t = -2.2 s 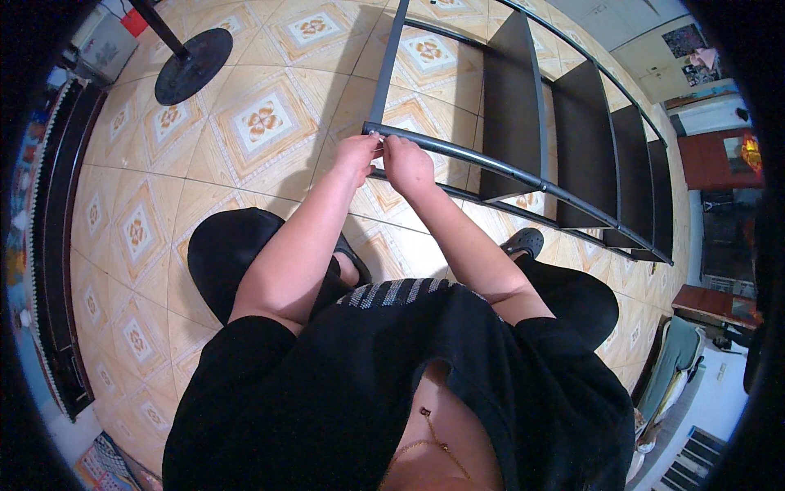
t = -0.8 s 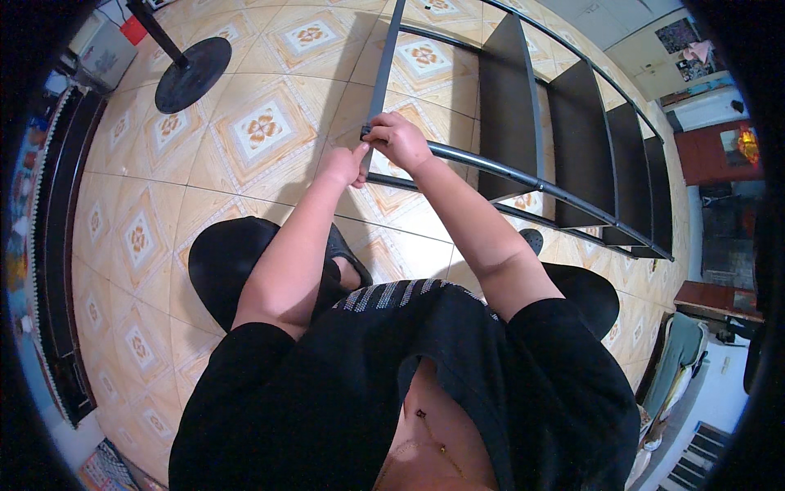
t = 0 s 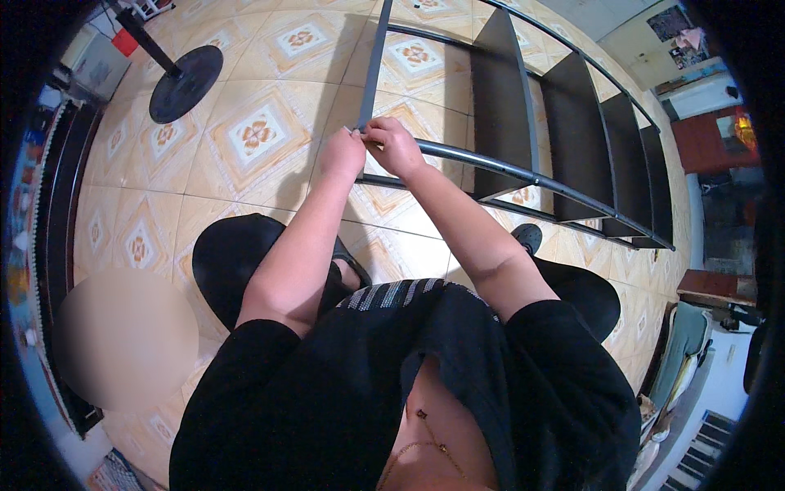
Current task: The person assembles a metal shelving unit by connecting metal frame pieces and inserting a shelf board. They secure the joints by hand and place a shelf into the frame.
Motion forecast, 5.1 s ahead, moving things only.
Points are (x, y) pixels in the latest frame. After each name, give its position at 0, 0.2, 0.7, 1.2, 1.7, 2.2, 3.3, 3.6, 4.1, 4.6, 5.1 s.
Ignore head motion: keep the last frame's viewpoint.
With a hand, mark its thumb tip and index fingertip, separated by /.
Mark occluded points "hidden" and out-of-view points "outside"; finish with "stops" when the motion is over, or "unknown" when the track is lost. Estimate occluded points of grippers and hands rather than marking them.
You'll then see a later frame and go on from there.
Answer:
small metal hex key: (358, 131) hidden hidden hidden hidden hidden (368, 146) (368, 143) (369, 144) hidden hidden
left hand: (355, 133)/(351, 141) (360, 133)/(358, 134) (356, 140)/(352, 137) (358, 142)/(348, 139) (337, 133)/(325, 127) (330, 131)/(315, 134) (350, 119)/(334, 127) (351, 120)/(336, 128) stops
right hand: (368, 143)/(366, 139) (384, 130)/(376, 121) (377, 139)/(379, 135) (388, 170)/(399, 167) (406, 178)/(409, 173) (393, 166)/(397, 164) (370, 150)/(371, 149) (370, 146)/(371, 144) (370, 146)/(369, 147) (371, 142)/(375, 144) (372, 150)/(380, 156)

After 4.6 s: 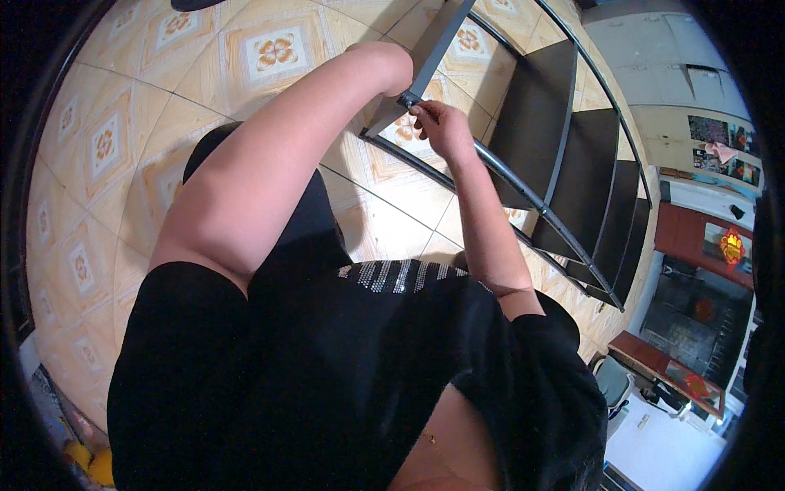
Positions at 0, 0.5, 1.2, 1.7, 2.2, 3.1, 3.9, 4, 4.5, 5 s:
small metal hex key: hidden hidden (394, 112) hidden hidden hidden (402, 109) (400, 106) (405, 93) (410, 80)
left hand: (405, 84)/(380, 84) (403, 83)/(381, 80) (390, 113)/(398, 128) (394, 104)/(403, 108) (392, 97)/(394, 102) (402, 95)/(403, 97) (394, 112)/(387, 116) (400, 113)/(396, 122) (391, 112)/(408, 120) (396, 66)/(394, 75)
right hand: (414, 110)/(414, 114) (410, 119)/(414, 128) (398, 103)/(389, 117) (401, 106)/(404, 117) (430, 101)/(432, 106) (427, 103)/(431, 102) (398, 110)/(401, 126) (398, 108)/(397, 124) (398, 111)/(418, 114) (411, 93)/(411, 102)

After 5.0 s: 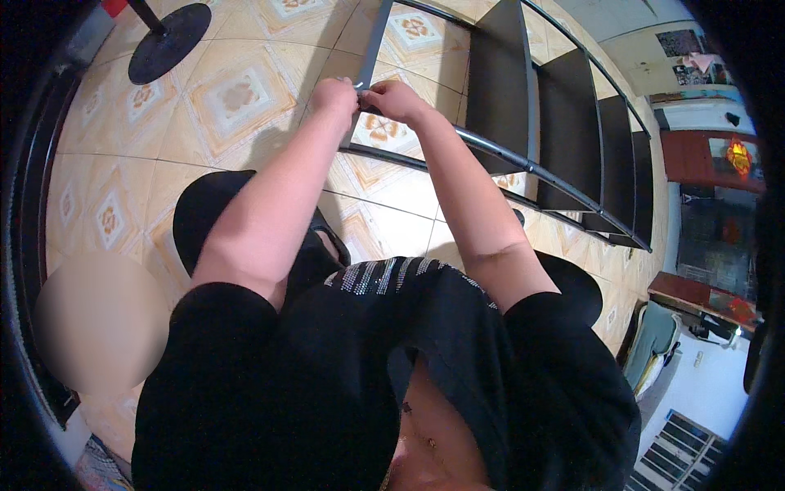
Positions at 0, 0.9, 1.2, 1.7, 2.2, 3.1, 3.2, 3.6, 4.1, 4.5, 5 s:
small metal hex key: (359, 87) (349, 112) (350, 115) (349, 116) (349, 116) (351, 118) (353, 119) (354, 119) (353, 122) hidden hidden
left hand: (341, 79)/(344, 88) (340, 109)/(345, 113) (344, 113)/(346, 115) (342, 115)/(347, 115) (342, 115)/(349, 114) (347, 119)/(361, 118) (351, 120)/(366, 119) (351, 120)/(368, 119) (350, 125)/(360, 126) (346, 119)/(358, 118) (339, 97)/(331, 98)
right hand: (362, 99)/(367, 108) (360, 114)/(363, 112) (357, 118)/(361, 111) (357, 119)/(361, 110) (360, 117)/(359, 109) (354, 121)/(359, 120) (357, 122)/(360, 123) (355, 117)/(359, 125) (356, 114)/(363, 123) (355, 118)/(371, 118) (361, 118)/(372, 104)

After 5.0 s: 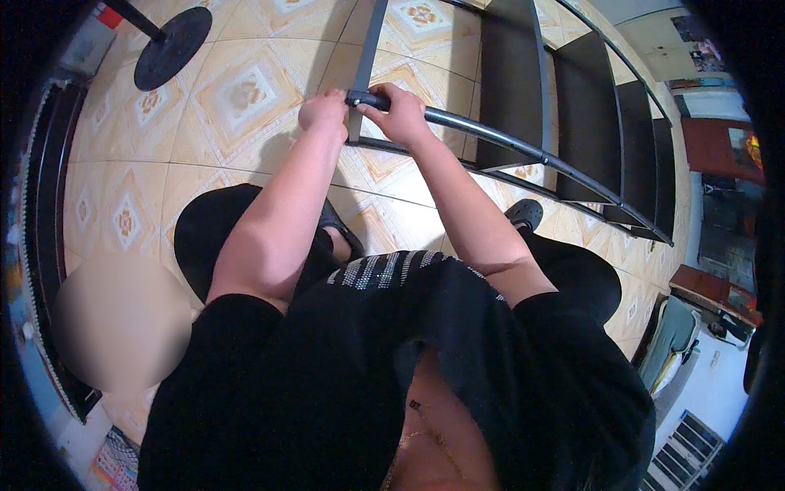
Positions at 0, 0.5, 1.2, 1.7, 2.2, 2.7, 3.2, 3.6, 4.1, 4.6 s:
left hand: (340, 90)/(333, 91) (344, 102)/(345, 99) (341, 110)/(348, 118) (341, 105)/(347, 117) (343, 111)/(357, 114) (346, 113)/(362, 112) (353, 113)/(364, 108) (349, 122)/(353, 118) (350, 120)/(354, 116) (354, 116)/(355, 112)
right hand: (363, 109)/(374, 94) (371, 110)/(377, 97) (357, 111)/(352, 119) (354, 109)/(350, 114) (355, 110)/(358, 115) (355, 110)/(360, 117) (361, 103)/(369, 107) (363, 113)/(370, 99) (359, 115)/(365, 104) (359, 114)/(365, 104)

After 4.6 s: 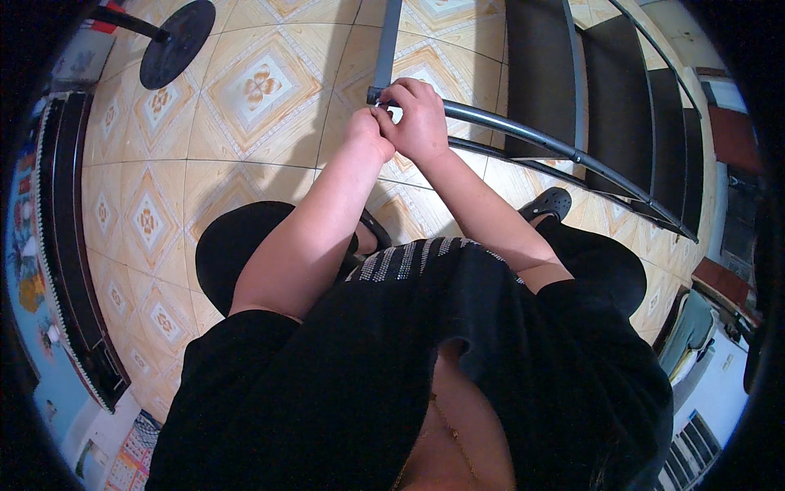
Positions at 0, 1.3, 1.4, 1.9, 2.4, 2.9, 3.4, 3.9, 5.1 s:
left hand: (376, 109)/(377, 106) (364, 94)/(368, 91) (366, 94)/(368, 91) (366, 92)/(369, 89) (369, 90)/(371, 87) (353, 77)/(357, 78) (370, 114)/(389, 117) (373, 101)/(375, 105) (378, 112)/(388, 110)

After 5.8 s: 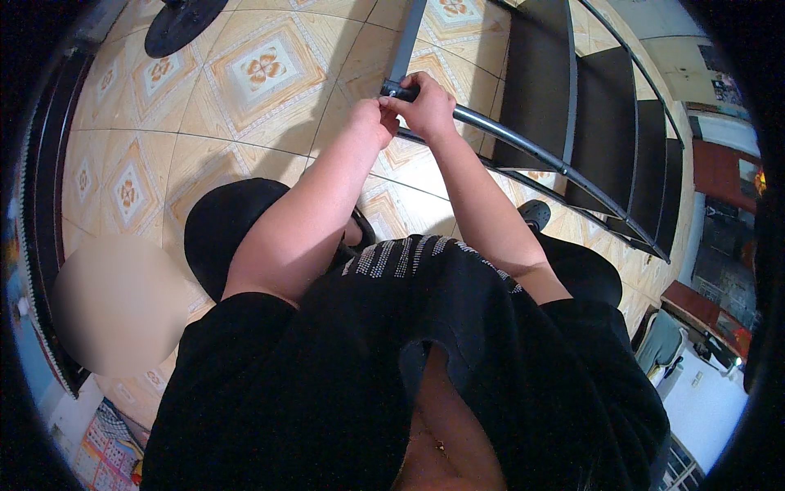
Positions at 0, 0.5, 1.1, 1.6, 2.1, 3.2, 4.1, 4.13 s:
left hand: (378, 101)/(389, 98) (386, 109)/(392, 110) (383, 110)/(391, 106) (385, 109)/(394, 103) (388, 102)/(402, 98) (379, 103)/(398, 98) (386, 101)/(407, 98) (386, 101)/(407, 98)
right hand: (387, 101)/(409, 90) (391, 105)/(405, 90) (387, 105)/(404, 89) (386, 104)/(402, 90) (391, 98)/(404, 92) (385, 103)/(389, 102) stops

